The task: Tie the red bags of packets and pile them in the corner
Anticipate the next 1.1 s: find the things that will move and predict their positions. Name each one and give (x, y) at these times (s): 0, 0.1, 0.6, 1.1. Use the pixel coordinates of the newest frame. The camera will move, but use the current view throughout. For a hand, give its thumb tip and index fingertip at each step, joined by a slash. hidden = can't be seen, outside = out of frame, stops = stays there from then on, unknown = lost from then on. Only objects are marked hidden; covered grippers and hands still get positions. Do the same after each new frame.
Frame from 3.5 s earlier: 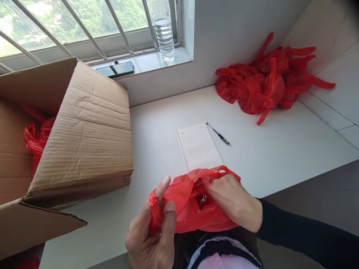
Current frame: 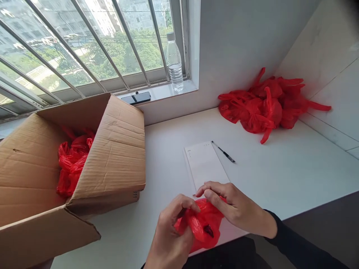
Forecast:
left hand: (194, 222)/(198, 219) (187, 218)/(200, 215) (189, 230)/(199, 225) (202, 230)/(201, 207)
right hand: (205, 192)/(195, 198) (204, 195)/(194, 195) (215, 192)/(214, 199) (220, 206)/(215, 198)

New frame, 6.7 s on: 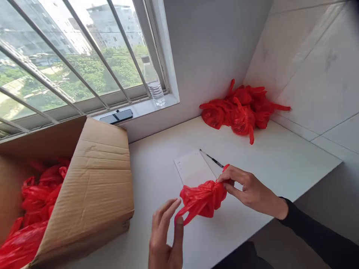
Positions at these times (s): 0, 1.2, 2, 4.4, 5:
red plastic bag of packets: (204, 199) (202, 241) (204, 237) (193, 243) (194, 246)
right hand: (225, 184)/(220, 186) (206, 227)/(202, 222) (209, 222)/(209, 225) outside/(200, 234) (198, 239)/(189, 219)

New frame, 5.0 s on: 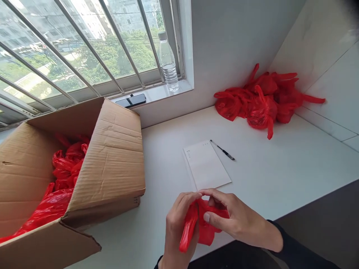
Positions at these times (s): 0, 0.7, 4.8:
red plastic bag of packets: (203, 222) (204, 214) hidden
right hand: (205, 217)/(196, 199) (201, 197)/(206, 201) (232, 153)/(228, 152)

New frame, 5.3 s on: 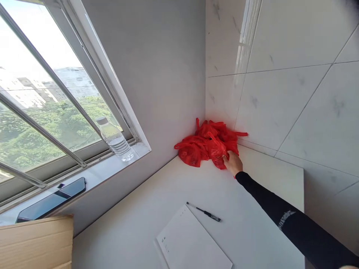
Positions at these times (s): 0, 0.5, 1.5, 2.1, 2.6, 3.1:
red plastic bag of packets: (220, 155) outside outside outside hidden hidden
right hand: (220, 154)/(223, 152) (242, 254)/(233, 240) outside outside outside unknown

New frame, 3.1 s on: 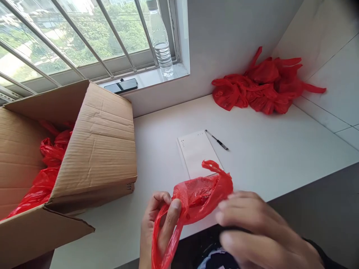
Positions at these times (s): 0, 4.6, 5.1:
red plastic bag of packets: (199, 197) (207, 201) (206, 200)
left hand: (178, 198)/(173, 210) (193, 211)/(183, 188) (194, 212)/(182, 190)
right hand: (245, 231)/(243, 226) (214, 190)/(217, 193) (225, 190)/(221, 198)

